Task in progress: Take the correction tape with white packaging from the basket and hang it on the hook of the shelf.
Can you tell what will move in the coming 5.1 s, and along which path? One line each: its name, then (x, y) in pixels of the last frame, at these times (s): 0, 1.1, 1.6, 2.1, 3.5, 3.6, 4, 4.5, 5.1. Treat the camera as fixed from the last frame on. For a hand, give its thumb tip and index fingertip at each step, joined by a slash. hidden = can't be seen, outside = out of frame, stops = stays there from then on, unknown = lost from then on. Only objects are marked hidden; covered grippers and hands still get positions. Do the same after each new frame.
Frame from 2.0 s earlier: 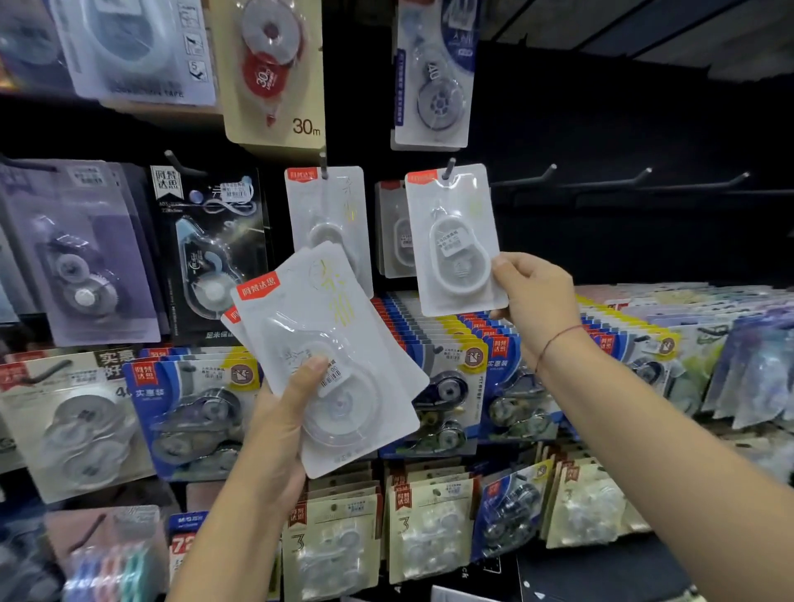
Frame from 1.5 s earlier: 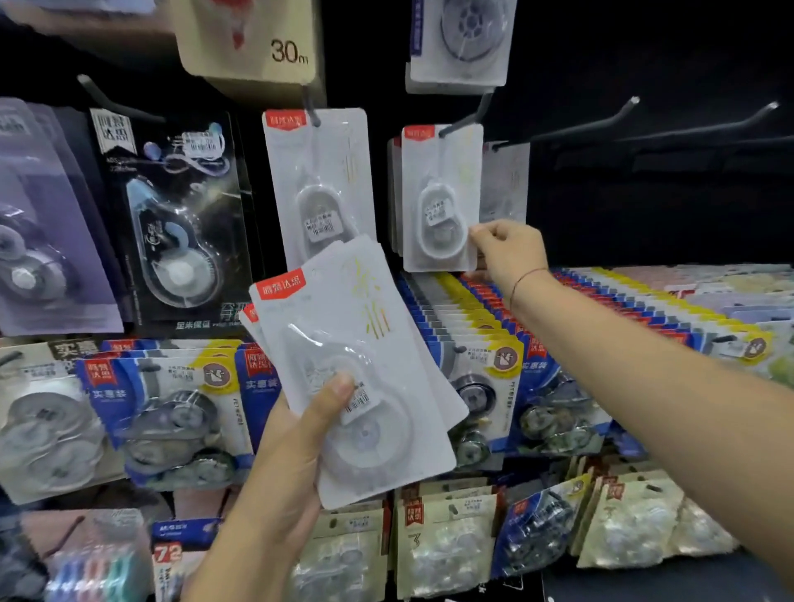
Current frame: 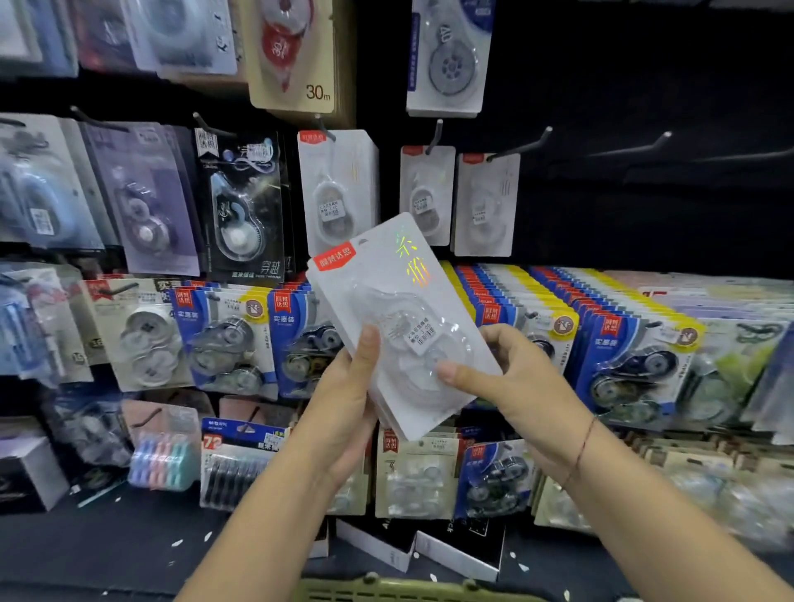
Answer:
large white correction tape pack: (403, 323) (542, 210) (478, 209) (441, 212) (441, 212) (441, 212) (441, 212) hidden hidden
large white correction tape pack: hidden (391, 319) (361, 305) (388, 306) (520, 204) (523, 209) (494, 210) (475, 201) (475, 201)
large white correction tape pack: hidden hidden hidden hidden (366, 302) (367, 302) (370, 306) (391, 310) (504, 230)
left hand: (389, 319)/(395, 318) (392, 334)/(389, 318) (370, 323)/(367, 305) (394, 334)/(389, 314) (359, 312)/(367, 293) (359, 313)/(369, 293) (361, 316)/(372, 298) (381, 323)/(393, 312) (402, 312)/(409, 299)
right hand: (434, 367)/(456, 338) (563, 241)/(568, 243) (496, 225)/(509, 234) (460, 236)/(475, 233) (553, 205)/(551, 203) (558, 209)/(556, 206) (514, 214)/(523, 211) (497, 213)/(546, 191) (519, 250)/(535, 233)

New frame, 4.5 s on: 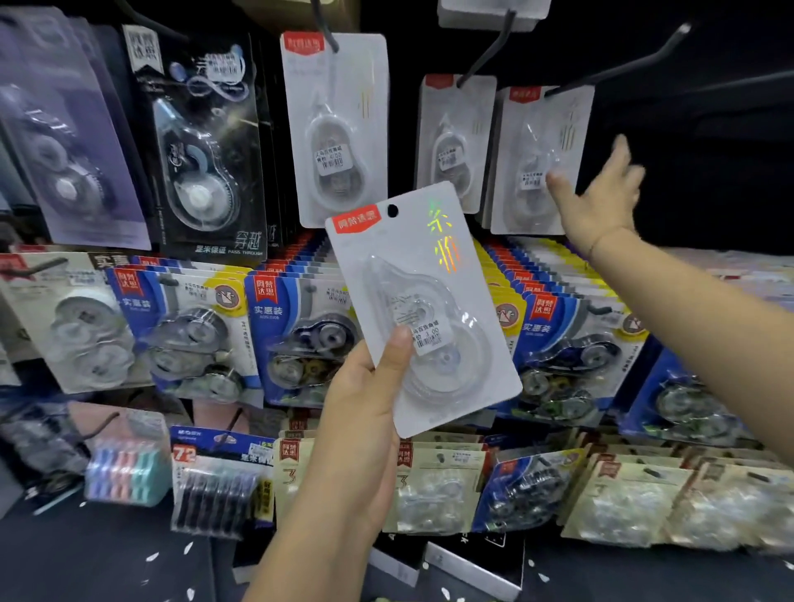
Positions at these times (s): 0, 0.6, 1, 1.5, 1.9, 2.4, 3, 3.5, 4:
large white correction tape pack: (423, 308) (613, 194) (665, 152) (651, 152) (652, 160) (620, 176) (535, 158) hidden hidden
left hand: (411, 330)/(422, 309) (457, 323)/(455, 296) (508, 333)/(483, 268) (507, 328)/(484, 273) (506, 326)/(484, 271) (506, 328)/(484, 271) (500, 338)/(472, 292) outside outside
right hand: (550, 172)/(615, 143) (656, 226)/(667, 198) (696, 169)/(714, 159) (701, 160)/(711, 154) (703, 166)/(706, 162) (659, 179)/(655, 181) (545, 181)/(548, 193) outside outside

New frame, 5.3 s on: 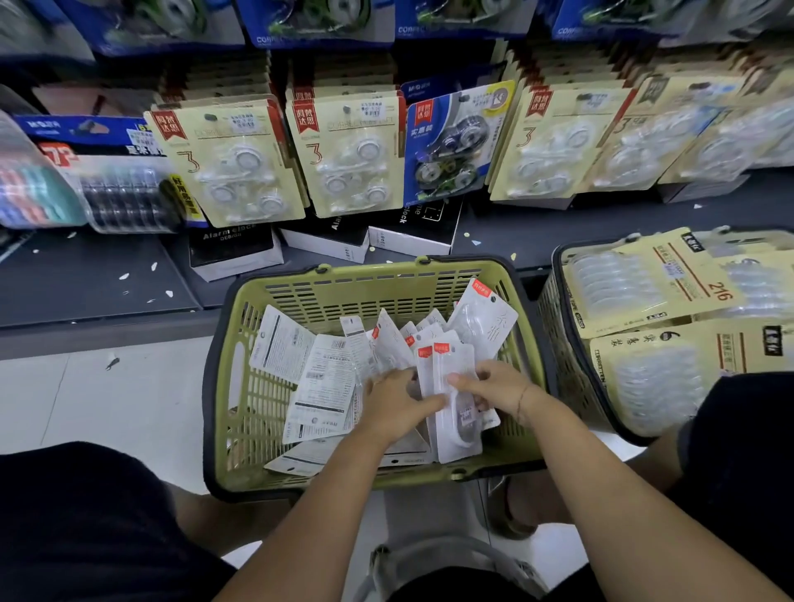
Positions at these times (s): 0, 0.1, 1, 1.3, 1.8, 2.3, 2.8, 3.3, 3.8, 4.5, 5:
small white correction tape pack: hidden hidden (415, 301) (414, 275) (435, 186) outside outside hidden hidden outside hidden
small white correction tape pack: (455, 400) (457, 401) (380, 323) (360, 305) (311, 187) (246, 21) (226, 0) outside outside outside outside
left hand: (452, 392)/(435, 377) (456, 390)/(439, 374) (402, 318)/(388, 308) (376, 304)/(376, 296) (336, 192)/(337, 182) (287, 24)/(294, 32) outside/(270, 14) outside outside outside outside
right hand: (445, 374)/(458, 383) (443, 371)/(458, 378) (425, 299)/(414, 281) (404, 308)/(433, 237) (430, 227)/(444, 147) outside outside unknown

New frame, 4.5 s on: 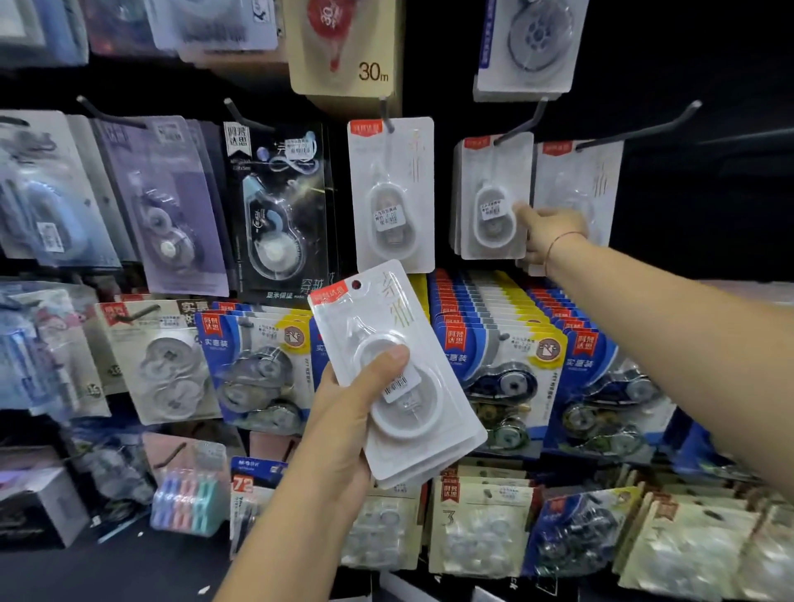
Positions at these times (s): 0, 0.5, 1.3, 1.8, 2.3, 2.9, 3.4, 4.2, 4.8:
small white correction tape pack: (395, 370) (427, 387) (507, 232) (543, 202) (498, 198) (498, 202) (498, 202) hidden hidden
small white correction tape pack: hidden hidden (418, 392) (420, 385) (388, 365) (435, 375) (497, 286) (543, 204) (497, 198)
small white correction tape pack: hidden hidden hidden hidden hidden hidden (427, 354) (433, 349) (408, 345)
small white correction tape pack: hidden hidden hidden hidden hidden hidden (411, 425) (416, 418) (394, 414)
left hand: (419, 360)/(397, 334) (451, 369)/(428, 337) (431, 388)/(411, 361) (434, 381)/(412, 353) (397, 364)/(387, 340) (431, 367)/(417, 342) (431, 379)/(423, 353) (424, 372)/(414, 347) (405, 369)/(397, 346)
right hand: (513, 202)/(515, 220) (414, 451)/(458, 350) (515, 258)/(514, 260) (552, 214)/(547, 218) (496, 215)/(504, 237) (415, 399)/(447, 346) (489, 293)/(505, 269) (552, 197)/(555, 191) (501, 213)/(530, 226)

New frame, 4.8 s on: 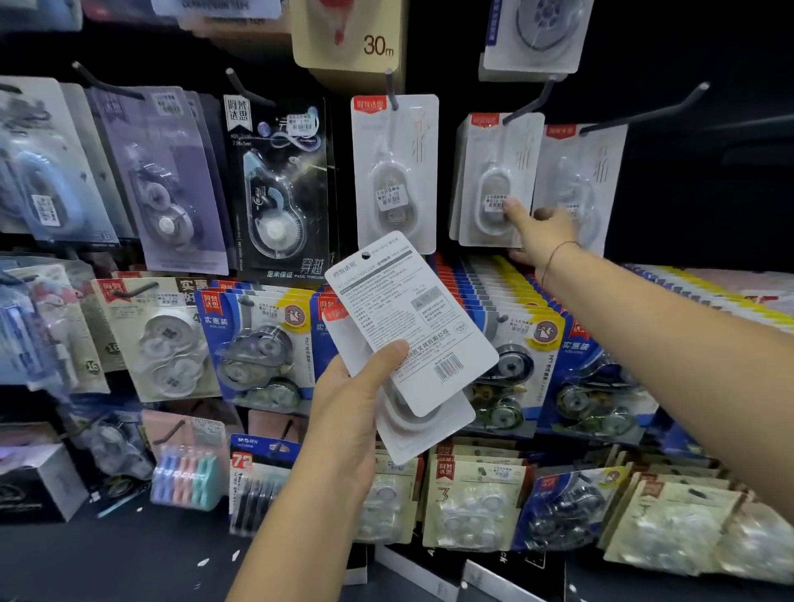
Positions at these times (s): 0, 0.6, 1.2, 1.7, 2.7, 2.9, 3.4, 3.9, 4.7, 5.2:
small white correction tape pack: (411, 323) (503, 356) (475, 376) (494, 342) (524, 180) (507, 181) (512, 178) hidden hidden hidden
small white correction tape pack: (395, 391) (434, 407) (458, 409) (433, 383) (425, 354) (419, 347) (446, 328) (563, 170) (519, 179) (512, 204)
left hand: (406, 348)/(398, 326) (441, 372)/(439, 356) (439, 352)/(475, 344) (448, 357)/(452, 335) (423, 351)/(425, 331) (414, 346)/(415, 329) (448, 335)/(439, 313) (441, 323)/(411, 293) (412, 321)/(385, 290) (409, 363)/(373, 318)
right hand: (503, 196)/(531, 211) (498, 355)/(499, 335) (475, 348)/(478, 308) (489, 350)/(499, 318) (526, 188)/(524, 192) (515, 189)/(519, 202) (465, 327)/(473, 301) (570, 183)/(580, 171) (525, 192)/(521, 199) (554, 275)/(571, 264)

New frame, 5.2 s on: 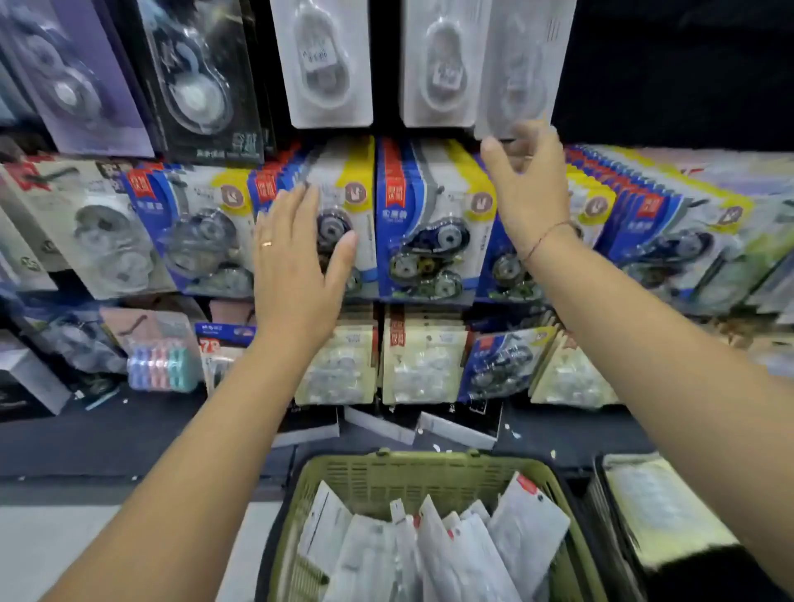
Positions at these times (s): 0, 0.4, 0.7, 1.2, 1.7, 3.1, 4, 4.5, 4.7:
bunch of white correction tape packs: (478, 561) (478, 561) (478, 561) (464, 567) (490, 550) (527, 519) (533, 522) (556, 519) (550, 517)
white correction tape pack with red label: hidden hidden hidden (420, 580) (436, 572) outside (470, 578) outside outside
left hand: (346, 230)/(310, 190) (396, 532)/(388, 525) (401, 555)/(404, 563) (425, 561)/(402, 556) (412, 543)/(427, 563) outside/(469, 583) outside/(452, 568) outside/(465, 572) outside/(471, 595)
right hand: (486, 136)/(507, 127) (464, 537)/(481, 548) (462, 566)/(493, 546) (453, 590)/(458, 581) (500, 552)/(497, 556) (566, 521)/(569, 512) (565, 504)/(563, 495) (587, 504)/(593, 496) (580, 507)/(583, 501)

